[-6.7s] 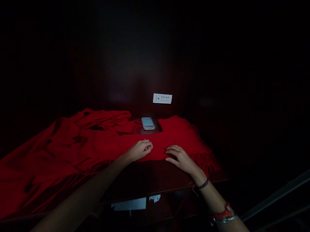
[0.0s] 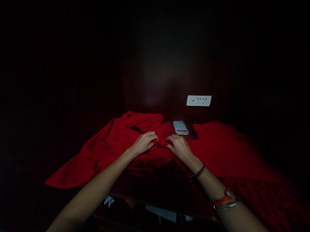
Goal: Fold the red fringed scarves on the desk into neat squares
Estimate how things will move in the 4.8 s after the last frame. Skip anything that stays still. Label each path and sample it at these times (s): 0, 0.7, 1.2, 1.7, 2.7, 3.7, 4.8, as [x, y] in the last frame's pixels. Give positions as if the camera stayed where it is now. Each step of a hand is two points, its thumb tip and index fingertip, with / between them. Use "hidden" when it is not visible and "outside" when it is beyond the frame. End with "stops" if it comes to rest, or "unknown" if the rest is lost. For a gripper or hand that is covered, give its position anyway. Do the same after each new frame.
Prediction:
red fringed scarf: [157, 143] [153, 145] [155, 150] [155, 152] [158, 149] [162, 151] [173, 149]
left hand: [157, 142]/[158, 142] [146, 150]/[145, 150] [144, 156]/[135, 155] [183, 165]/[186, 155] [186, 164]/[186, 166] [187, 144]/[184, 143] [181, 139]/[177, 129]
right hand: [168, 145]/[166, 142] [163, 153]/[164, 152] [180, 182]/[177, 165] [209, 177]/[203, 174] [206, 170]/[203, 169] [204, 173]/[203, 172] [212, 165]/[207, 162]

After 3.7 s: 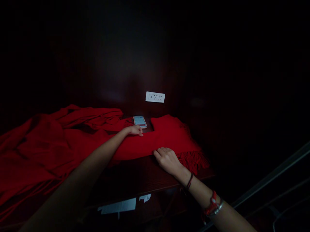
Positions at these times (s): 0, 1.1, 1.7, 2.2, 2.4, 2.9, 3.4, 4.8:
red fringed scarf: [119, 147] [131, 142] [121, 146] [130, 146] [130, 146] [131, 144] [130, 144] [129, 142]
left hand: [145, 136]/[142, 135] [139, 132]/[136, 123] unknown
right hand: [157, 156]/[156, 156] [162, 149]/[159, 147] [158, 158]/[159, 154] [194, 139]/[193, 140] [190, 144]/[191, 144] [194, 138]/[192, 138] [192, 139]/[191, 136] [195, 144]/[191, 141]

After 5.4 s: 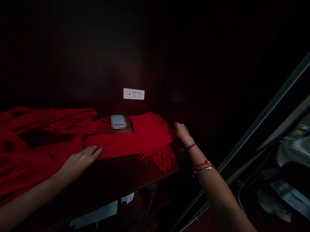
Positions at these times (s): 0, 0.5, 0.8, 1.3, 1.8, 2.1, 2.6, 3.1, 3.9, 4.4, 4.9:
red fringed scarf: [102, 145] [98, 154] [98, 158] [104, 151] [103, 149] [110, 153] [102, 148] [97, 147] [111, 128] [114, 121] [105, 147]
right hand: [177, 130]/[174, 127] [172, 142]/[169, 140] [171, 134]/[169, 131] [166, 135]/[164, 133] [161, 128]/[162, 127] [164, 121]/[165, 120] [164, 135]/[161, 132] [168, 141]/[165, 140] [174, 118]/[172, 119] [170, 104]/[168, 105] [179, 150]/[174, 150]

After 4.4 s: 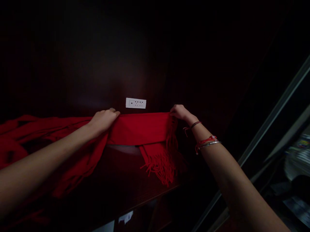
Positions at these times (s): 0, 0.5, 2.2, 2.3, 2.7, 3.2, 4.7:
red fringed scarf: [116, 130] [105, 158] [101, 162] [101, 162] [99, 165] [95, 164] [113, 158]
left hand: [114, 116]/[117, 117] [116, 173]/[121, 176] [127, 151]/[126, 144] [127, 151]/[126, 144] [123, 146]/[123, 146] [124, 146]/[124, 147] [169, 136]/[170, 135]
right hand: [171, 114]/[169, 114] [181, 161]/[177, 161] unknown

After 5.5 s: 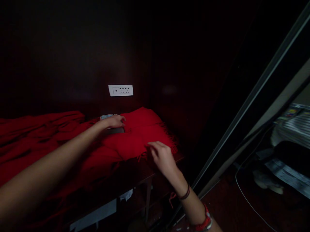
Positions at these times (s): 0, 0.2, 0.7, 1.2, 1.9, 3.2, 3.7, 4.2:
red fringed scarf: [99, 155] [99, 149] [100, 150] [99, 151] [99, 151] [98, 155] [98, 153] [109, 149]
left hand: [127, 126]/[129, 124] [153, 137]/[153, 133] [162, 148]/[161, 144] [161, 147]/[162, 143] [152, 140]/[155, 135] [119, 130]/[118, 134] [104, 134]/[113, 124] [145, 109]/[147, 105]
right hand: [154, 149]/[148, 144] [175, 144]/[170, 144] [170, 145]/[169, 145] [171, 144]/[169, 144] [174, 145]/[170, 145] [140, 136]/[135, 136] [137, 148]/[133, 149] [159, 134]/[156, 132]

